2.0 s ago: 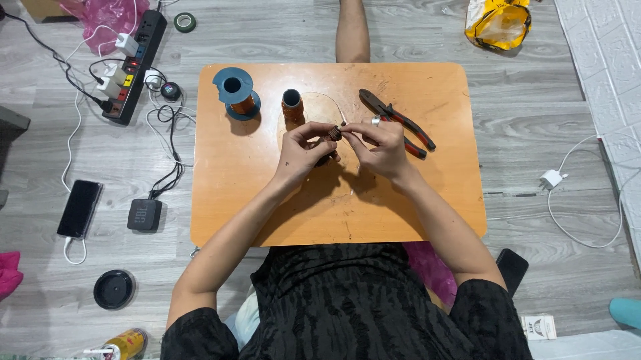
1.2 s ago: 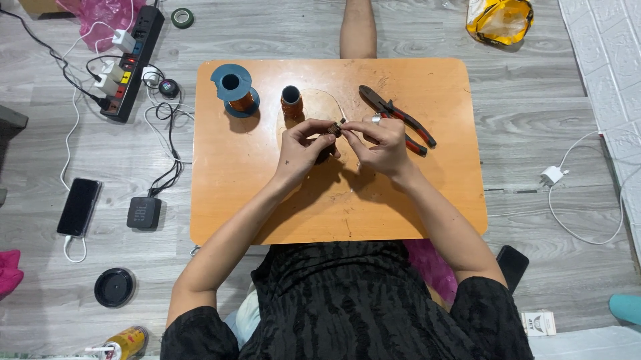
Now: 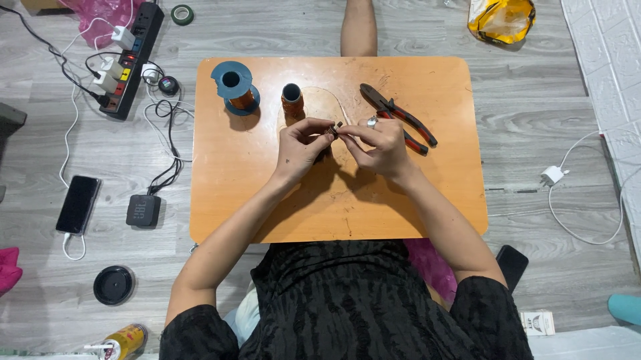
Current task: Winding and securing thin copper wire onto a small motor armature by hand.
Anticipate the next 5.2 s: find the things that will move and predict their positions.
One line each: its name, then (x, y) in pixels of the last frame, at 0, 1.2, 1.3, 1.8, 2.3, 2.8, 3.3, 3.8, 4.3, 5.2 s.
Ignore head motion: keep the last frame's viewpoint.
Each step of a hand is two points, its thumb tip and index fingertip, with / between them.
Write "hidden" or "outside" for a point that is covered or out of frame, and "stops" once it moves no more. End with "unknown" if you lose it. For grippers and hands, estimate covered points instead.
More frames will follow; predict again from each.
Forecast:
left hand: (333, 138)/(333, 125) (322, 131)/(322, 120) (321, 130)/(320, 121) (320, 128)/(319, 119) (328, 134)/(328, 124) (327, 132)/(327, 123) (328, 135)/(329, 125) (328, 135)/(329, 124) stops
right hand: (343, 131)/(340, 133) (341, 138)/(331, 135) (341, 138)/(331, 135) (339, 137)/(330, 137) (347, 115)/(343, 116) (341, 124)/(339, 126) (339, 124)/(337, 126) (339, 127)/(336, 127) (345, 125)/(338, 127) (345, 121)/(337, 124)

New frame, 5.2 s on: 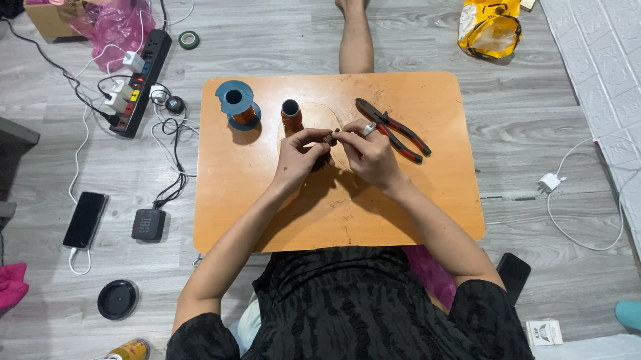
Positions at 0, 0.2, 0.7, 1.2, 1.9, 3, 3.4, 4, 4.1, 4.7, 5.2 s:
small motor armature with copper windings: (324, 150) (324, 151) (323, 152) (321, 149) (317, 147) (315, 150) (312, 154) (318, 160) (318, 162) (324, 164) (318, 154)
left hand: (326, 147)/(330, 133) (327, 147)/(331, 134) (327, 144)/(328, 135) (323, 144)/(322, 135) (319, 142)/(320, 131) (316, 137)/(318, 132) (312, 134)/(316, 131) (323, 146)/(326, 136) (325, 149)/(328, 137) (329, 168)/(329, 147) (329, 154)/(325, 145)
right hand: (342, 133)/(334, 136) (341, 134)/(334, 136) (340, 135)/(332, 138) (337, 139)/(330, 138) (340, 146)/(326, 143) (340, 148)/(322, 137) (341, 148)/(323, 139) (335, 140)/(329, 138) (335, 140)/(330, 140) (336, 144)/(335, 144) (338, 154)/(336, 152)

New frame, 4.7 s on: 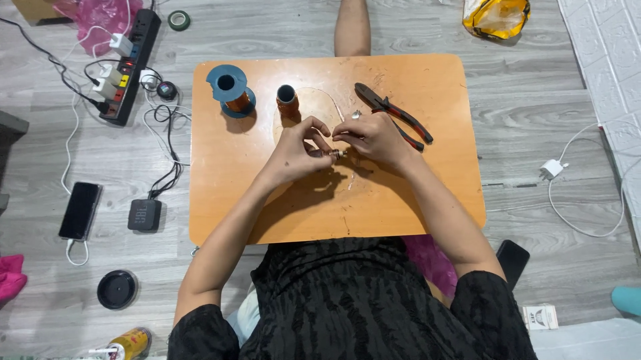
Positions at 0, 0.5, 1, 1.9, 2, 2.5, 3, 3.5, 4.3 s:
small motor armature with copper windings: (322, 153) (316, 143) (315, 141) (317, 148) (316, 148) (323, 139) (323, 140) (322, 144) (323, 147)
left hand: (328, 158)/(328, 135) (328, 142)/(324, 133) (317, 126)/(321, 123) (317, 130)/(320, 132) (317, 131)/(320, 134) (330, 144)/(324, 133) (322, 138)/(327, 138) (321, 139)/(323, 144) (321, 139)/(324, 149)
right hand: (335, 133)/(334, 132) (337, 143)/(335, 141) (337, 136)/(330, 133) (333, 138)/(322, 120) (333, 138)/(322, 122) (334, 139)/(327, 123) (328, 142)/(325, 128) stops

